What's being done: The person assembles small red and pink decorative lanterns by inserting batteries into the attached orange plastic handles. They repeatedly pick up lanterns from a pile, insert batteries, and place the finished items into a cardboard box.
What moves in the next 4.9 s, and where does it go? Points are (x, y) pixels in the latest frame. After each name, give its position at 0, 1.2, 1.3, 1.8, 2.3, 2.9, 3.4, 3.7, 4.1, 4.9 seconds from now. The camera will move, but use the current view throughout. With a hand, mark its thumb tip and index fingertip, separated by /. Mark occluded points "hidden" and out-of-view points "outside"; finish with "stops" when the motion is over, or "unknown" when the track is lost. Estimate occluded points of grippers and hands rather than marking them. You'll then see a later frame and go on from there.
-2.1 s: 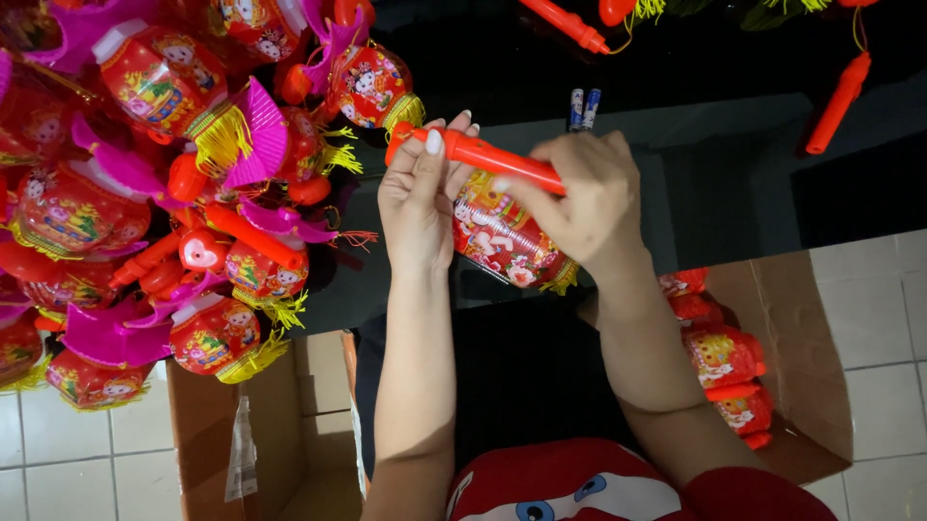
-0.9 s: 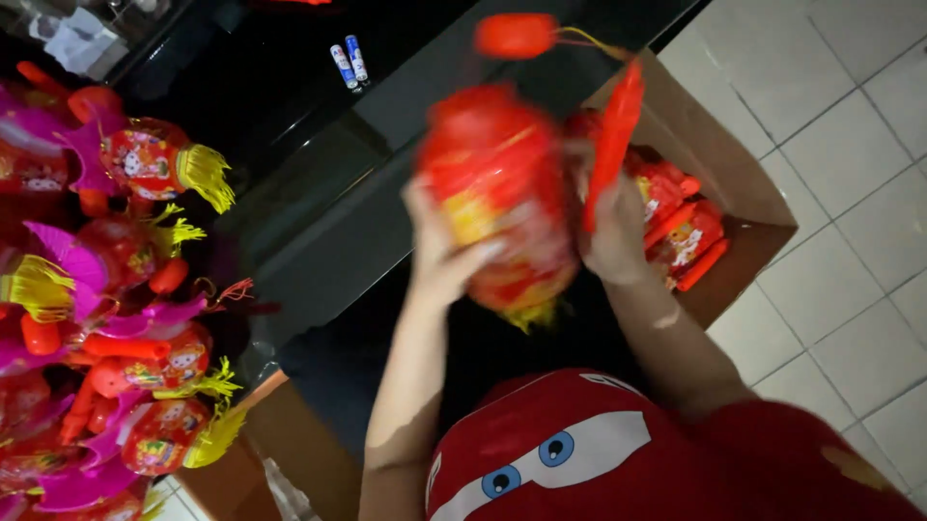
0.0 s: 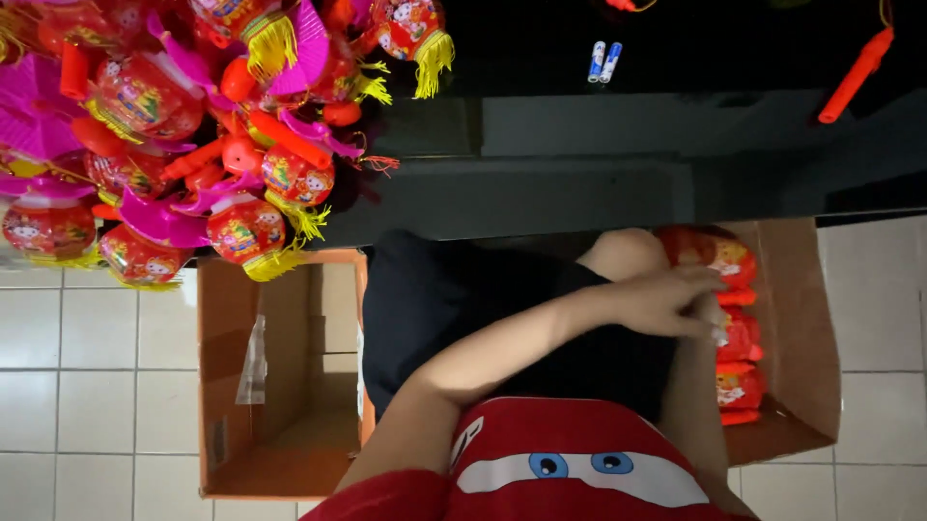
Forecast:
red lantern with pink roof: (407, 25) (390, 10) (390, 9) outside outside (509, 34) (510, 29) (517, 42) (470, 34) (552, 24)
left hand: (706, 336)/(727, 288) (582, 244)/(578, 232) (571, 244)/(566, 231) (438, 36)/outside outside (523, 142)/(495, 47) (525, 124)/(488, 38) (539, 136)/(507, 64) (499, 94)/(467, 45) (451, 42)/(451, 68)
right hand: (706, 268)/(701, 271) (381, 67)/outside (386, 65)/outside (438, 22)/outside (552, 27)/outside (508, 126)/outside (544, 100)/outside (559, 29)/(568, 26) (608, 37)/(593, 88) (529, 101)/outside

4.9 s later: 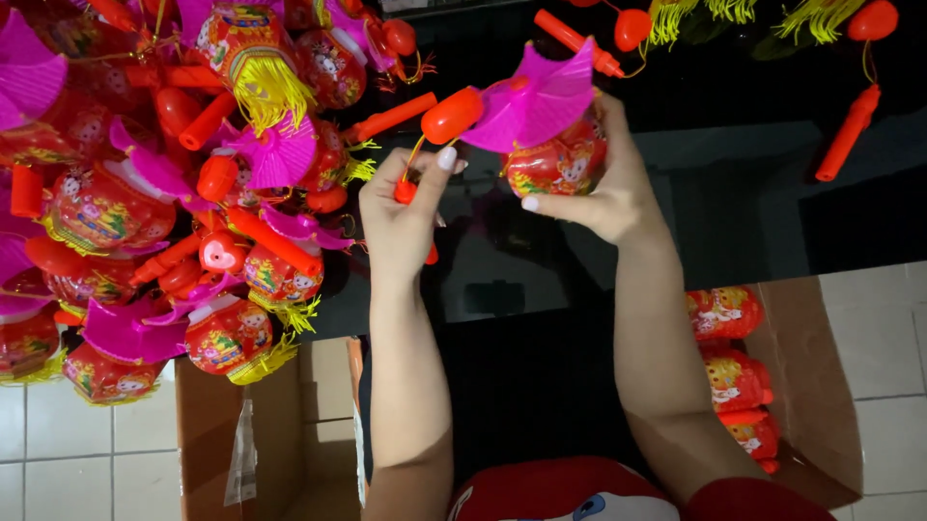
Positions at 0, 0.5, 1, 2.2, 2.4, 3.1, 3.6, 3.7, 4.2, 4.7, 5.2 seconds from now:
red lantern with pink roof: (553, 145) (531, 158) (495, 153) (526, 200) (524, 186) (568, 251) (542, 177) (550, 171) (558, 149) (500, 151) (462, 139)
orange plastic handle tube: (417, 224) (440, 223) (442, 236) hidden hidden hidden (463, 216) (457, 236) (462, 215) (444, 236) (435, 238)
left hand: (446, 154)/(447, 175) (507, 236)/(476, 152) (513, 211)/(497, 160) (511, 274)/(509, 213) (505, 256)/(485, 177) (519, 309)/(534, 223) (538, 241)/(490, 157) (531, 225)/(492, 162) (533, 239)/(497, 143) (512, 203)/(474, 138) (467, 187)/(436, 154)
right hand: (528, 200)/(574, 94) (526, 230)/(538, 158) (559, 166)/(571, 116) (596, 223)/(589, 161) (581, 188)/(599, 181) (566, 198)/(537, 176) (579, 245)/(568, 152) (567, 235)/(567, 151) (573, 182)/(597, 95) (472, 240)/(476, 166) (508, 230)/(514, 222)

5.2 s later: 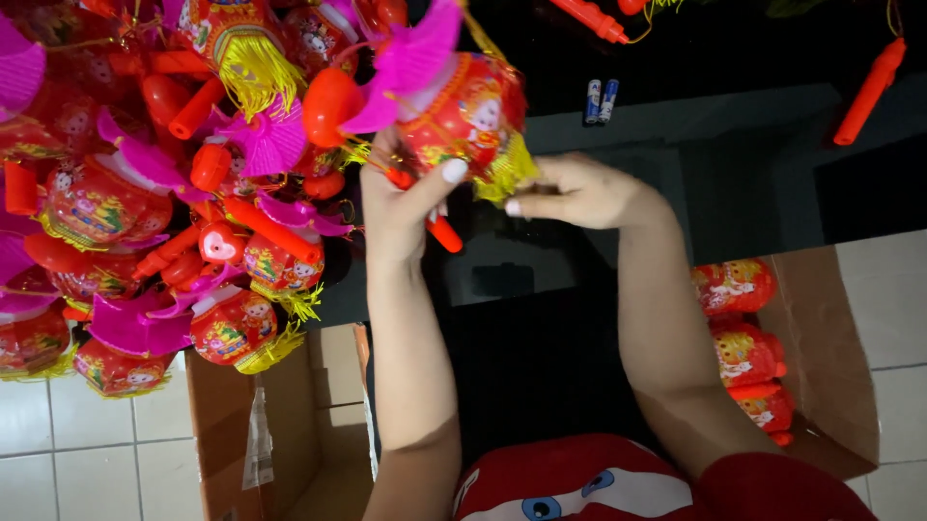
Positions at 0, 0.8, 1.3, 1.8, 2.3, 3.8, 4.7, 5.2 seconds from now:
red lantern with pink roof: (456, 116) (490, 142) (515, 131) (498, 136) (496, 151) (463, 142) stops
orange plastic handle tube: (432, 220) (435, 230) (451, 229) (437, 245) (458, 212) (505, 168) (495, 145) (502, 140)
left hand: (462, 165)/(429, 132) (500, 221)/(475, 150) (523, 201)/(492, 123) (387, 121)/(426, 118) (418, 128)/(442, 110) (474, 128)/(483, 102) (410, 122)/(418, 98) (418, 121)/(422, 96)
right hand: (508, 209)/(514, 201) (501, 224)/(512, 226) (507, 233)/(490, 140) (500, 188)/(506, 132) (469, 192)/(512, 146) (496, 144)/(484, 162) (511, 158)/(514, 163) (528, 153)/(533, 149)

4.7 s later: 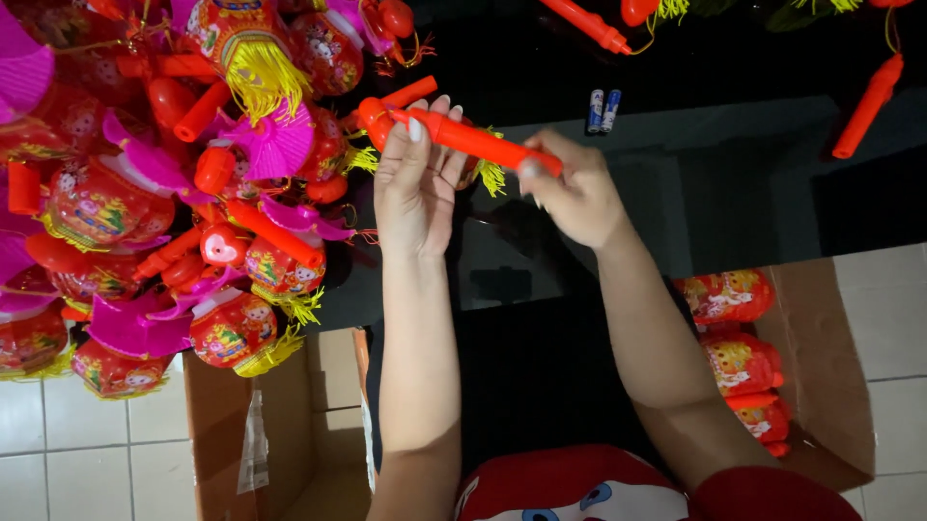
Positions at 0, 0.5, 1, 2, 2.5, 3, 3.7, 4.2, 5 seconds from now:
orange plastic handle tube: (501, 151) (509, 146) (505, 143) (501, 150) (496, 150) (458, 127) (451, 157) (467, 171) (487, 179)
blue and white battery: (595, 109) (595, 109) (595, 109) (595, 109) (595, 109) (595, 109) hidden hidden (532, 140)
left hand: (418, 127)/(426, 103) (426, 126)/(430, 101) (429, 130)/(434, 107) (406, 126)/(415, 110) (415, 128)/(424, 113) (410, 129)/(447, 121) (428, 122)/(437, 145) (458, 132)/(457, 158) (478, 141)/(478, 153)
right hand: (517, 164)/(520, 169) (534, 159)/(539, 155) (540, 155)/(527, 120) (529, 150)/(502, 156) (514, 165)/(524, 145) (475, 180)/(474, 155) (569, 100)/(588, 86) (572, 114)/(583, 93) (536, 142)/(554, 104)

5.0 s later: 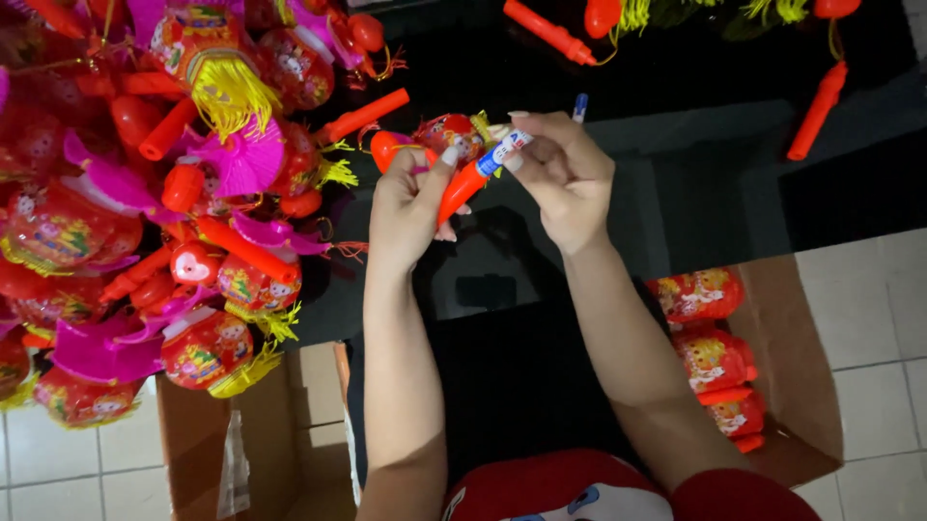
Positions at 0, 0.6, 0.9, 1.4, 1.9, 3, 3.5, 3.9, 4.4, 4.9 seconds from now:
orange plastic handle tube: (461, 191) (457, 190) (456, 192) (469, 189) (468, 191) (471, 160) (503, 163) (479, 179) (480, 178) (488, 182)
blue and white battery: (579, 109) (579, 109) (574, 109) (477, 161) (486, 156) (460, 131) (441, 134) hidden hidden hidden
left hand: (450, 154)/(451, 166) (448, 149)/(443, 174) (447, 152)/(442, 174) (460, 152)/(455, 172) (458, 154)/(456, 173) (442, 136)/(449, 157) (400, 139)/(419, 145) (421, 141)/(419, 135) (435, 149)/(431, 127) (444, 155)/(441, 123)
right hand: (507, 154)/(522, 118) (562, 89)/(586, 50) (569, 112)/(571, 89) (539, 140)/(548, 109) (557, 139)/(577, 102) (461, 186)/(461, 153) (500, 159)/(494, 140) (463, 185)/(461, 152) (475, 186)/(477, 151) (477, 187)/(489, 173)

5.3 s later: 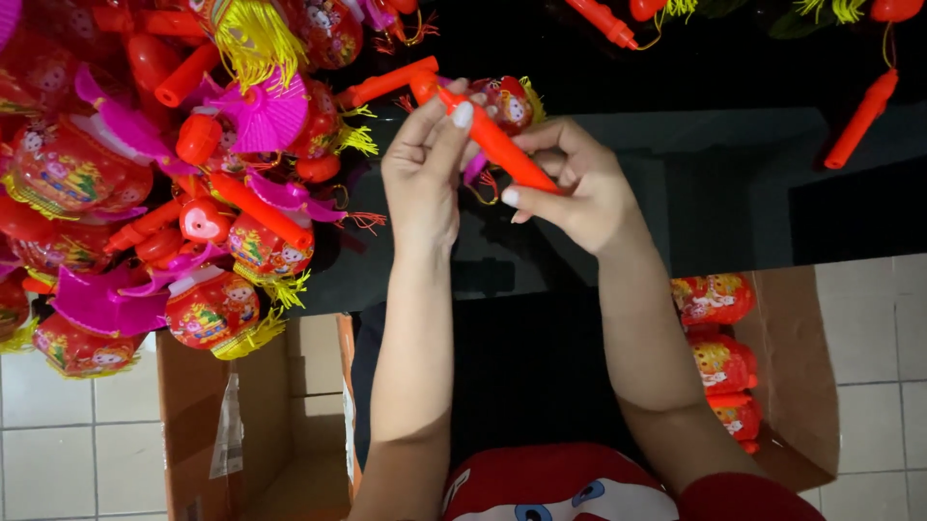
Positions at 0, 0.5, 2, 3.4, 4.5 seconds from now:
red lantern with pink roof: (501, 107) (501, 107) (501, 107) (607, 108) (499, 114)
orange plastic handle tube: (511, 156) (529, 159) (525, 159) (692, 154) (610, 133)
left hand: (465, 118)/(459, 87) (452, 113)/(448, 84) (481, 129)/(476, 98) (598, 240)/(532, 76) (507, 124)/(483, 92)
right hand: (506, 197)/(517, 151) (494, 176)/(525, 142) (506, 163)/(522, 128) (735, 160)/(663, 129) (638, 104)/(583, 117)

